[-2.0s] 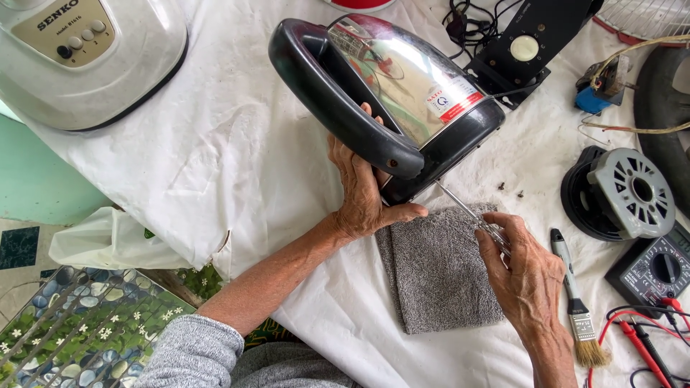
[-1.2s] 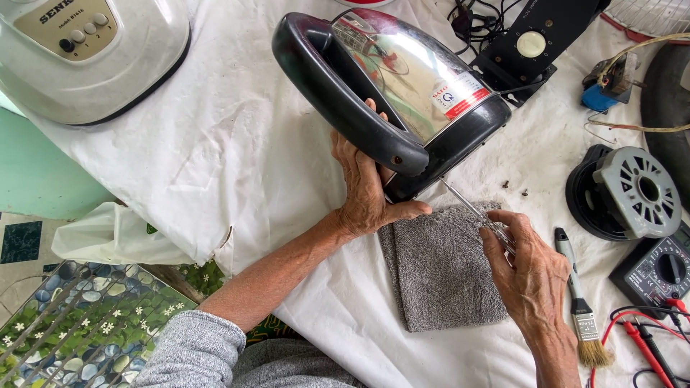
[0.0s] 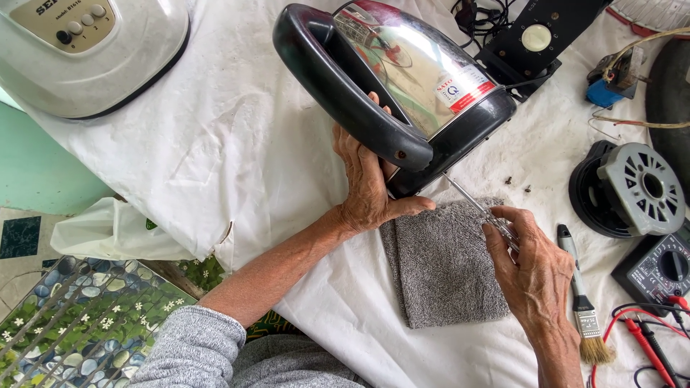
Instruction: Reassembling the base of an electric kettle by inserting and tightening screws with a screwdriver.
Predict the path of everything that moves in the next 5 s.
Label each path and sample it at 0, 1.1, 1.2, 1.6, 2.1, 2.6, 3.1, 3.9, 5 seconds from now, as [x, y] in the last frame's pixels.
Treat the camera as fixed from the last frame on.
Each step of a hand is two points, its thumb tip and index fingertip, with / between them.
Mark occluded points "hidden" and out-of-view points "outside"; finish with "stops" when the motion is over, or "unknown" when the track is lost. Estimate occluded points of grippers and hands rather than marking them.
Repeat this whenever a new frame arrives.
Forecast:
clear-handled screwdriver: [489, 217] [483, 216] [484, 217] [482, 217] [480, 217] [471, 212] [476, 214] [476, 212] [471, 209]
left hand: [435, 210]/[386, 118] [441, 194]/[388, 120] [439, 190]/[387, 118] [435, 184]/[385, 119] stops
right hand: [487, 230]/[494, 213] [470, 226]/[488, 208] [475, 223]/[487, 213] [466, 224]/[493, 215] [467, 220]/[487, 215] [470, 218]/[476, 216] [467, 222]/[478, 209] [468, 221]/[486, 200] [474, 217]/[474, 206]

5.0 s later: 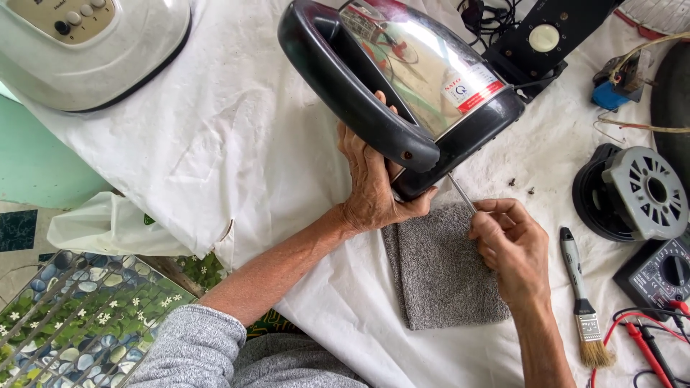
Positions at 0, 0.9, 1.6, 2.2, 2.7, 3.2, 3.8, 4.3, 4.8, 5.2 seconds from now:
clear-handled screwdriver: [474, 210] [488, 214] [481, 212] [480, 208] [483, 209] [542, 216] [553, 260] stops
small dark screw: [530, 191] [530, 191] [530, 191] [530, 191] [530, 191] [530, 191] [530, 192] [530, 192] [469, 164] [450, 172]
right hand: [477, 218]/[478, 207] [475, 218]/[488, 205] [471, 220]/[485, 206] [473, 212]/[482, 207] [475, 213]/[480, 208] [547, 226]/[543, 220] [536, 194]/[537, 191] [535, 195]/[538, 191] [480, 171]/[482, 169] [462, 172]/[467, 169]

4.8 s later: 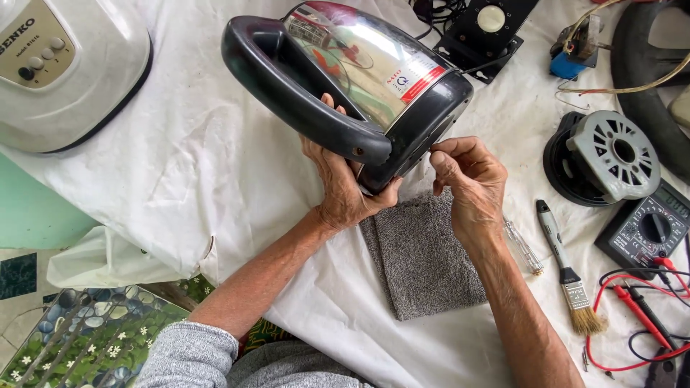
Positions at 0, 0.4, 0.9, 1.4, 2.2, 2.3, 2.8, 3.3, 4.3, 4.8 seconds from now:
clear-handled screwdriver: [515, 237] [515, 237] [515, 237] [515, 237] [507, 230] [507, 232] [467, 208] [464, 202] stops
small dark screw: [429, 150] [412, 160] hidden hidden hidden hidden hidden hidden hidden hidden
right hand: [436, 155]/[439, 152] [417, 158]/[423, 154] [416, 158]/[421, 155] [415, 153]/[424, 154] [504, 243]/[523, 233] [507, 240]/[527, 225] [466, 217]/[468, 198] [464, 208]/[463, 190] stops

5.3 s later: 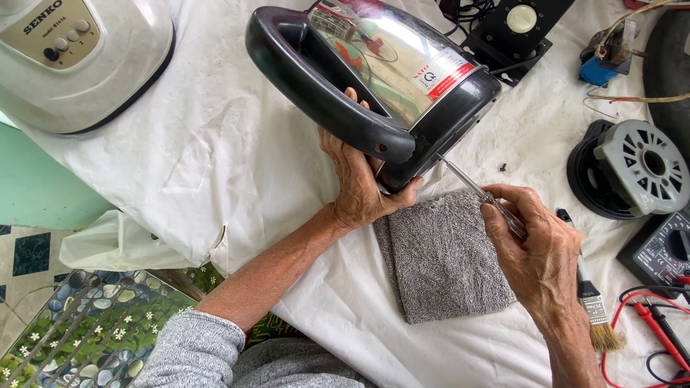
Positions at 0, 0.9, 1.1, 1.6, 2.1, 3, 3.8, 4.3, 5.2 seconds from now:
clear-handled screwdriver: [492, 202] [493, 198] [496, 196] [495, 194] [485, 191] [495, 194] [483, 191] [492, 196] [476, 190]
right hand: [488, 209]/[486, 194] [476, 207]/[504, 187] [485, 196]/[498, 194] [486, 197]/[497, 191] [479, 202]/[489, 193] [478, 200]/[504, 185] [475, 199]/[489, 191] [473, 199]/[494, 189] [471, 198]/[481, 193]

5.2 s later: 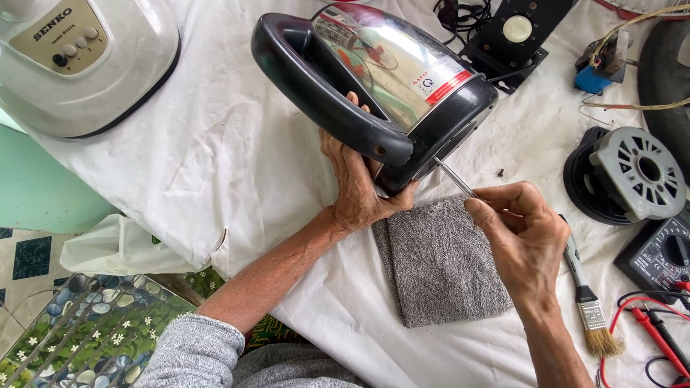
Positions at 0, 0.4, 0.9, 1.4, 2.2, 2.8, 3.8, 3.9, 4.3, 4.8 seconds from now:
steel electric kettle with black handle: [376, 88] [377, 89] [375, 89] [375, 91] [376, 90] [370, 88] [367, 86] [366, 80] [365, 97] [396, 138]
clear-handled screwdriver: [472, 194] [482, 203] [479, 202] [466, 193] [510, 154] [501, 167] [516, 161] [517, 159] [512, 146] [512, 146]
left hand: [417, 178]/[360, 115] [416, 178]/[361, 116] [416, 179]/[358, 115] [419, 180]/[360, 114] [423, 191]/[364, 108] [401, 170]/[348, 100] [320, 93]/[288, 66] [287, 59]/[255, 41] [271, 117]/[241, 52] [274, 191]/[238, 112]
right hand: [468, 203]/[478, 198] [467, 203]/[482, 196] [463, 205]/[478, 197] [468, 202]/[476, 202] [514, 184]/[517, 156] [495, 188]/[489, 173] [494, 187]/[498, 166] [493, 186]/[498, 165] [493, 185]/[489, 166] [494, 186]/[490, 173]

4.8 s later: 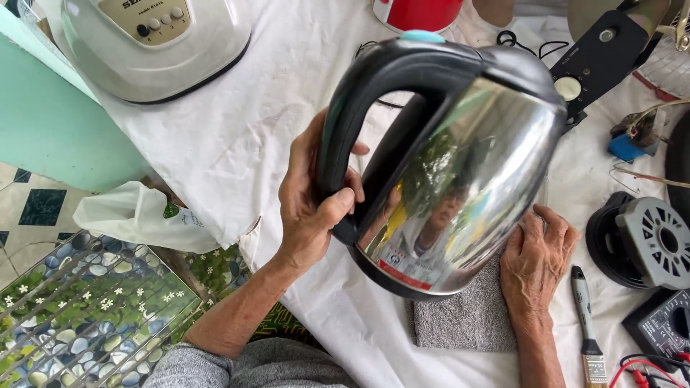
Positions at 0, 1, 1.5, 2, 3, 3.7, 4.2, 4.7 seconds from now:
steel electric kettle with black handle: [453, 167] [332, 99] [343, 111] stops
black power cord: [520, 45] [520, 45] [520, 45] [520, 60] [556, 36] [538, 53] [539, 51] [561, 59]
left hand: [348, 192]/[333, 117] [248, 138]/[228, 134] [315, 236]/[256, 238] [451, 85]/[457, 86] [553, 19]/[533, 23] [513, 58]/[510, 62] [502, 67]/[492, 21] [552, 58]/[544, 14]

